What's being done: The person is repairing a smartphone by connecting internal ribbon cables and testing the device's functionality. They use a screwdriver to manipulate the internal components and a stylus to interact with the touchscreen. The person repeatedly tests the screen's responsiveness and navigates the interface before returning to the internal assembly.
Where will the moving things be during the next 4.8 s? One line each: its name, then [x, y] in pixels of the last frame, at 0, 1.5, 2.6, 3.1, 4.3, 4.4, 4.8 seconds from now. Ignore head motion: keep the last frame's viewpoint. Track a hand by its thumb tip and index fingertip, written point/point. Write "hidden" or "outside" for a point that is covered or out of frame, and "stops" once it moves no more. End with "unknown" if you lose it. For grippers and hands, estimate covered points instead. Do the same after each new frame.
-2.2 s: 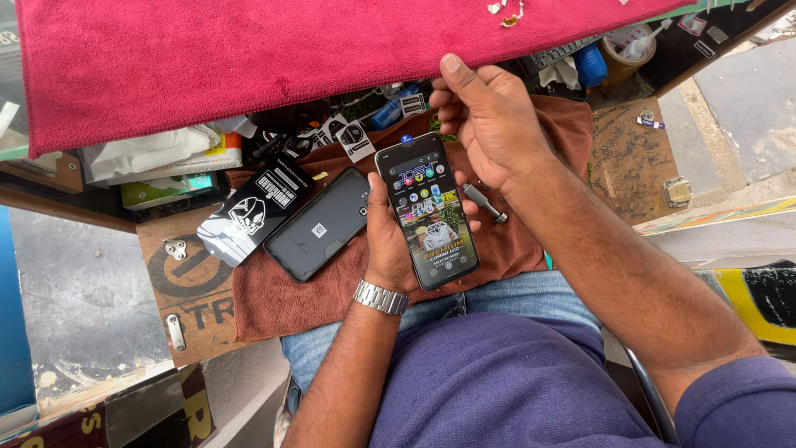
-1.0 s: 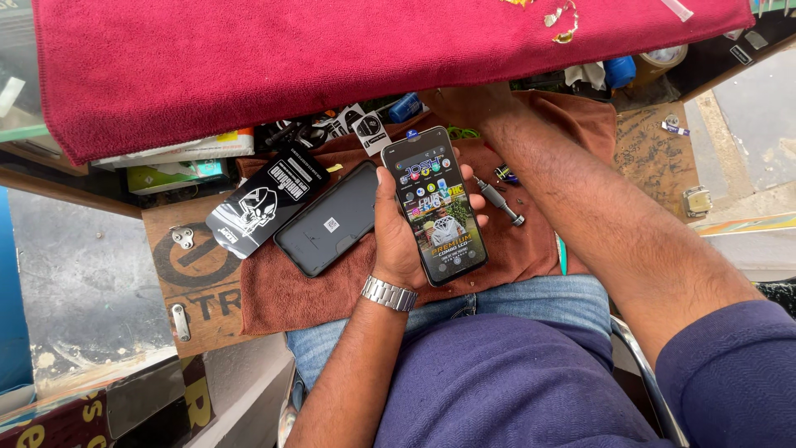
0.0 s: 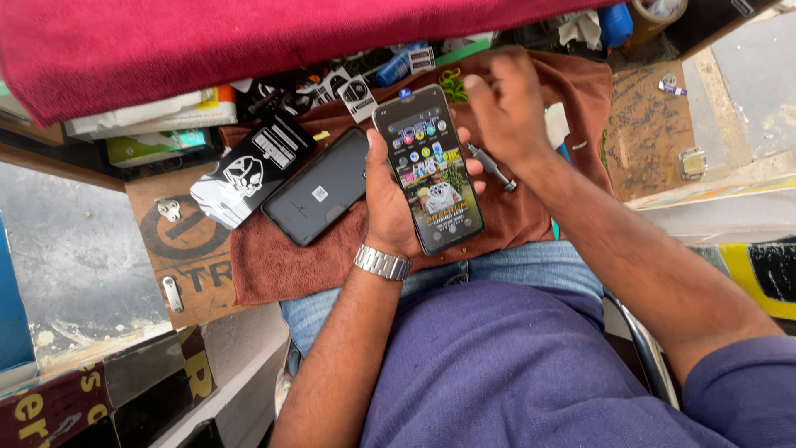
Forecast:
smartphone with lit screen and printed protective film: [428, 171] [468, 184] [468, 184] [477, 187] [471, 187] [471, 186] [474, 195]
left hand: [365, 133]/[445, 115] [397, 139]/[500, 127] [399, 139]/[498, 127] [410, 139]/[508, 135] [406, 138]/[501, 130] [406, 139]/[502, 131] [406, 146]/[508, 143]
right hand: [471, 85]/[470, 66] [486, 244]/[513, 212] [461, 274]/[471, 222] [475, 257]/[494, 210] [480, 247]/[501, 196] [480, 247]/[503, 196] [477, 254]/[500, 205]

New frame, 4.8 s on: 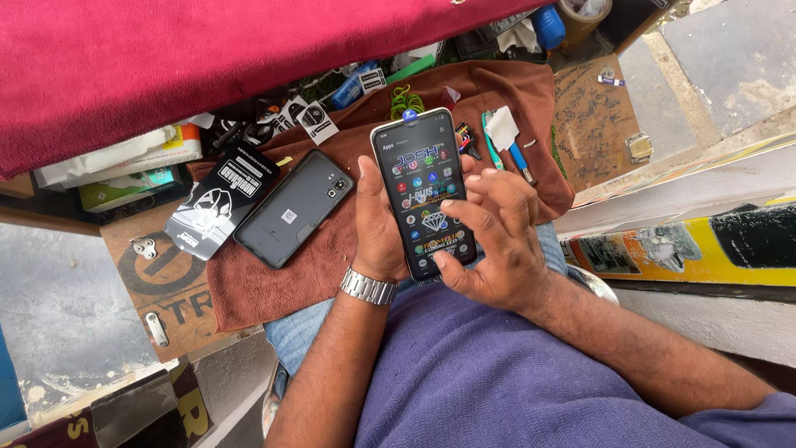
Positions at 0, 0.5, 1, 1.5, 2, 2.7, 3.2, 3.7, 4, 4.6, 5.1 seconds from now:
smartphone with lit screen and printed protective film: [424, 195] [417, 188] [412, 184] [418, 189] [415, 184] [419, 185] [419, 185] [417, 181] [414, 182] [451, 199] [430, 190]
left hand: [352, 157]/[450, 143] [344, 153]/[440, 132] [338, 151]/[432, 126] [346, 153]/[443, 132] [341, 153]/[440, 129] [346, 152]/[439, 130] [346, 155]/[441, 127] [340, 155]/[438, 131] [340, 158]/[438, 128] [394, 176]/[468, 160] [360, 161]/[452, 141]
right hand: [436, 252]/[449, 203] [434, 256]/[451, 229] [438, 252]/[456, 225] [447, 245]/[464, 229] [451, 245]/[469, 220] [441, 250]/[450, 210] [437, 258]/[443, 220] [442, 259]/[449, 242] [459, 239]/[479, 228] [430, 243]/[452, 164] [439, 248]/[466, 176]

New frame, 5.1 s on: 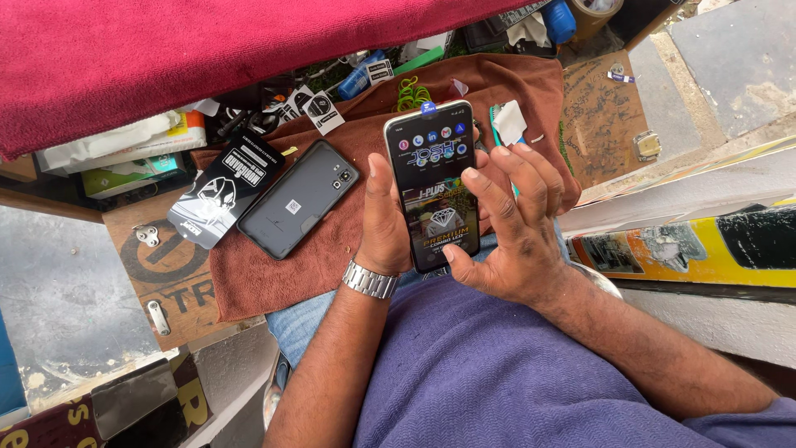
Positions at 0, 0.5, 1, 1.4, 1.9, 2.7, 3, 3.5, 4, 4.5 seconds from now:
smartphone with lit screen and printed protective film: [434, 188] [434, 189] [420, 180] [420, 181] [421, 180] [423, 182] [407, 174] [392, 167] [394, 169] [398, 171]
left hand: [365, 157]/[456, 139] [363, 157]/[458, 136] [347, 144]/[440, 125] [342, 149]/[442, 125] [344, 151]/[444, 126] [344, 153]/[443, 124] [307, 156]/[416, 109] [294, 160]/[401, 106] [300, 161]/[403, 109] [309, 161]/[413, 115]
right hand: [442, 246]/[471, 174] [439, 250]/[465, 180] [432, 252]/[451, 183] [433, 253]/[448, 187] [434, 252]/[449, 188] [436, 252]/[455, 189] [446, 256]/[475, 178] [438, 267]/[447, 239] [444, 254]/[457, 225] [443, 255]/[454, 221]

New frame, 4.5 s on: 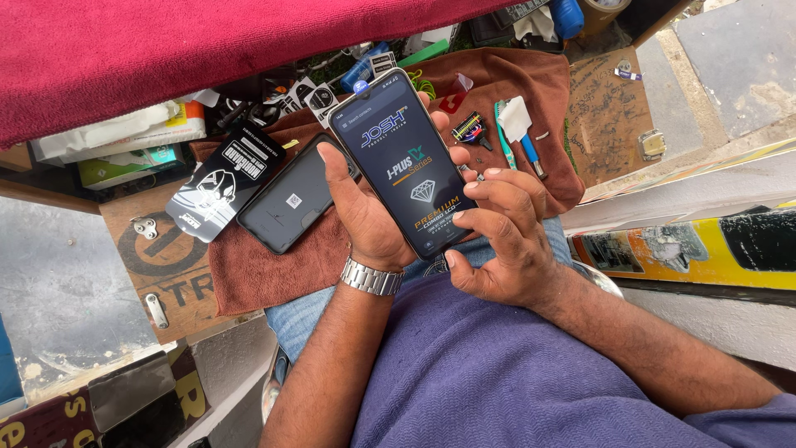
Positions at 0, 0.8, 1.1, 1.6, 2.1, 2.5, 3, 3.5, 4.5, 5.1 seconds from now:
smartphone with lit screen and printed protective film: [404, 164] [407, 165] [408, 165] [409, 164] [412, 166] [415, 166] [418, 169] [418, 169] [416, 168] [424, 169]
left hand: [313, 152]/[421, 107] [316, 149]/[422, 108] [318, 151]/[422, 108] [317, 150]/[422, 105] [323, 152]/[426, 110] [326, 151]/[429, 110] [330, 152]/[429, 111] [333, 151]/[429, 114] [331, 152]/[429, 111] [348, 156]/[442, 116]
right hand: [447, 251]/[459, 217] [447, 251]/[462, 211] [456, 240]/[466, 218] [477, 225]/[486, 221] [467, 231]/[486, 224] [465, 232]/[483, 220] [462, 232]/[489, 207] [460, 234]/[480, 211] [455, 239]/[472, 204] [431, 265]/[445, 204]

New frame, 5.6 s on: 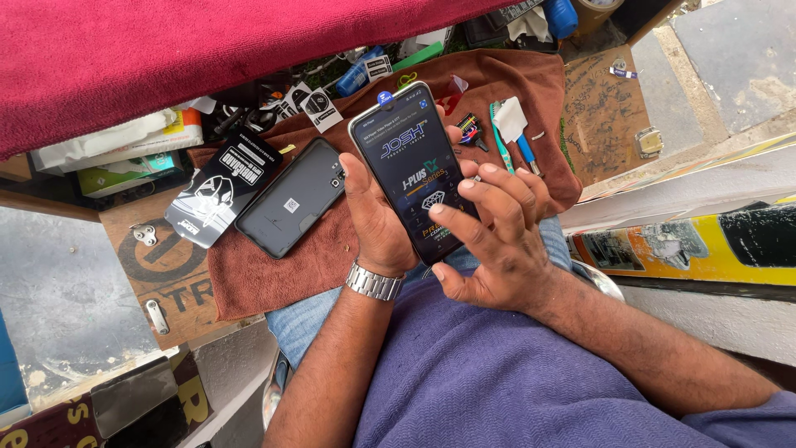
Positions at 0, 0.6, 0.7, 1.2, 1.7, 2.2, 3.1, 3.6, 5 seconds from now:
left hand: [332, 162]/[429, 118] [332, 160]/[425, 119] [332, 160]/[425, 119] [320, 158]/[417, 114] [317, 159]/[413, 110] [318, 158]/[415, 111] [345, 161]/[445, 121] [345, 160]/[445, 119] [334, 160]/[429, 116]
right hand: [430, 267]/[436, 211] [438, 257]/[449, 206] [440, 252]/[451, 202] [426, 273]/[426, 224] [424, 273]/[424, 227] [446, 246]/[457, 205] [448, 240]/[473, 179] [446, 241]/[471, 178] [437, 256]/[447, 203]

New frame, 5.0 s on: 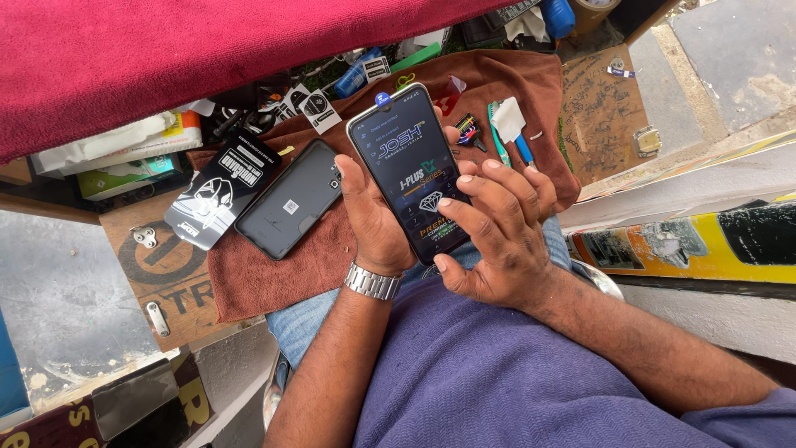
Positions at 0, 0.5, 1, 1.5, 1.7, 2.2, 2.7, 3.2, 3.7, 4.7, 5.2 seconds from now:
left hand: [330, 162]/[424, 118] [330, 163]/[424, 117] [321, 163]/[414, 115] [318, 164]/[413, 114] [317, 164]/[411, 115] [310, 164]/[405, 111] [315, 165]/[413, 117] [330, 169]/[436, 122] [332, 170]/[434, 127] [321, 161]/[424, 118] [326, 160]/[431, 122]
right hand: [433, 257]/[443, 204] [420, 274]/[415, 222] [431, 256]/[444, 205] [420, 276]/[417, 226] [430, 261]/[440, 209] [421, 277]/[417, 232] [450, 241]/[467, 193] [442, 244]/[466, 182] [437, 245]/[457, 181] [447, 230]/[467, 166] [447, 231]/[466, 167]

